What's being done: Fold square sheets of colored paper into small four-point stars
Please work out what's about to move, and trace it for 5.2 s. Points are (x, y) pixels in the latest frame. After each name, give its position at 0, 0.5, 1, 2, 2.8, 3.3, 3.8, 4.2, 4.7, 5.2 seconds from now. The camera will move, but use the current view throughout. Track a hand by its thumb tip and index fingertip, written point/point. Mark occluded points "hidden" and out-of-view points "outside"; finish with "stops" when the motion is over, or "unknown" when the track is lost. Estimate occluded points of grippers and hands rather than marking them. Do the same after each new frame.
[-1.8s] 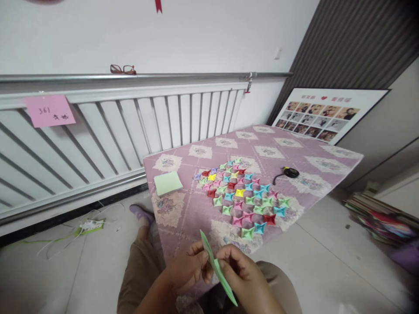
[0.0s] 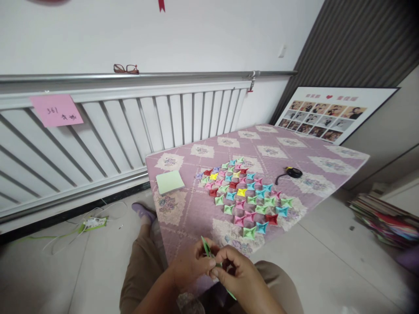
light green folded paper: (217, 266) (216, 268) (216, 269) (214, 258) (218, 255) (219, 259) (214, 260) (212, 262) (210, 256) (214, 258)
left hand: (216, 263)/(217, 253) (215, 264)/(216, 251) (214, 263)/(216, 252) (214, 258)/(216, 252) (214, 251)/(217, 253) (211, 255)/(214, 255) (204, 252)/(207, 255) (202, 251)/(207, 254) (200, 243)/(204, 250) (203, 248)/(209, 251)
right hand: (214, 268)/(217, 267) (212, 267)/(218, 270) (212, 264)/(218, 271) (219, 262)/(214, 268) (223, 263)/(215, 266) (223, 261)/(217, 262) (222, 257)/(214, 262) (218, 264)/(212, 268) (219, 266)/(214, 269) unknown

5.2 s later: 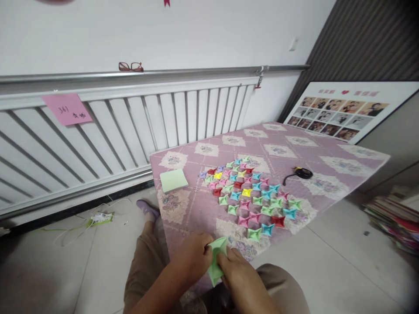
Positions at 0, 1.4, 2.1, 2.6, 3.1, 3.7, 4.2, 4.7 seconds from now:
light green folded paper: (217, 259) (229, 245) (231, 244) (233, 243) (233, 244) (226, 247) (221, 251) (220, 253)
left hand: (206, 248)/(212, 252) (221, 261)/(219, 260) (220, 257)/(220, 257) (224, 254)/(219, 256) (222, 254)/(219, 259) (219, 256)/(216, 264) (221, 264)/(219, 271) (223, 265)/(223, 270)

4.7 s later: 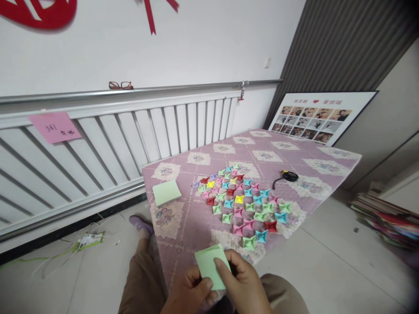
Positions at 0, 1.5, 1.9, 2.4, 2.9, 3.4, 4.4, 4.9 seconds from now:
light green folded paper: (212, 266) (214, 271) (211, 273) (210, 281) (205, 263) stops
left hand: (215, 279)/(217, 284) (210, 286)/(209, 295) (202, 263)/(200, 268) (202, 268)/(201, 272) (196, 254)/(193, 263) (197, 257)/(197, 262) (199, 261)/(199, 268) (199, 259)/(198, 266)
right hand: (215, 257)/(217, 269) (216, 249)/(219, 262) (211, 250)/(213, 262) (206, 257)/(211, 268) (215, 261)/(210, 250) (209, 262)/(209, 274) (217, 250)/(218, 263) (215, 247)/(214, 258)

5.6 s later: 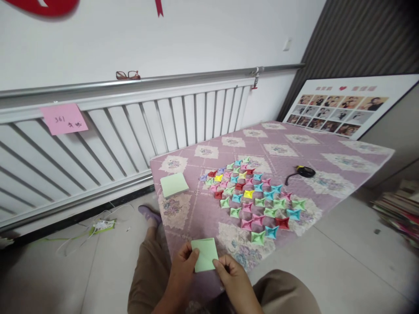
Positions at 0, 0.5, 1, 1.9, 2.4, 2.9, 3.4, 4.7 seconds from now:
left hand: (200, 248)/(200, 252) (198, 241)/(198, 246) (206, 280)/(210, 260) (208, 284)/(214, 264) (198, 293)/(203, 265) (192, 264)/(198, 262) (184, 249)/(189, 246) (205, 276)/(207, 263)
right hand: (214, 258)/(220, 272) (212, 260)/(214, 272) (214, 259)/(214, 265) (215, 248)/(211, 237) (210, 260)/(204, 253) (209, 260)/(203, 254) (208, 260)/(203, 253) (207, 248)/(205, 234)

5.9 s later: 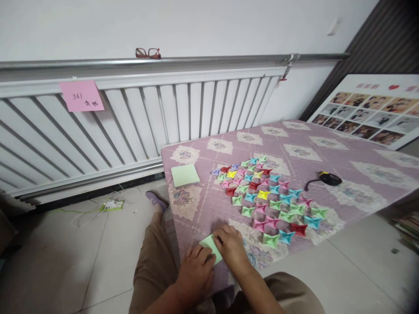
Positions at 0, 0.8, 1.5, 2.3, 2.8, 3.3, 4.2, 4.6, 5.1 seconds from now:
left hand: (213, 270)/(217, 258) (210, 268)/(216, 257) (203, 245)/(204, 246) (201, 249)/(200, 251) (201, 249)/(200, 251) (201, 251)/(202, 250) (202, 256)/(207, 251) (197, 253)/(203, 247) (198, 250)/(201, 245)
right hand: (216, 236)/(214, 238) (220, 245)/(218, 247) (221, 249)/(221, 252) (222, 253)/(221, 260) (222, 254)/(220, 259) (223, 255)/(218, 258) (220, 265)/(210, 252) (213, 267)/(208, 254) (226, 273)/(217, 258)

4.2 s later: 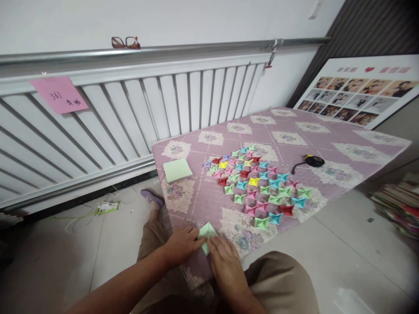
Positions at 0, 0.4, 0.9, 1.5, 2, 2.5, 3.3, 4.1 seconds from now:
left hand: (198, 245)/(203, 240) (193, 243)/(198, 237) (194, 241)/(196, 235) (208, 264)/(211, 245) (208, 265)/(211, 245) (207, 263)/(211, 245) (204, 261)/(208, 239) (206, 264)/(211, 247)
right hand: (215, 251)/(206, 241) (209, 254)/(203, 243) (221, 258)/(213, 245) (219, 235)/(216, 227) (215, 230)/(214, 230) (215, 233)/(211, 230) (214, 241)/(212, 243) (217, 247)/(210, 241)

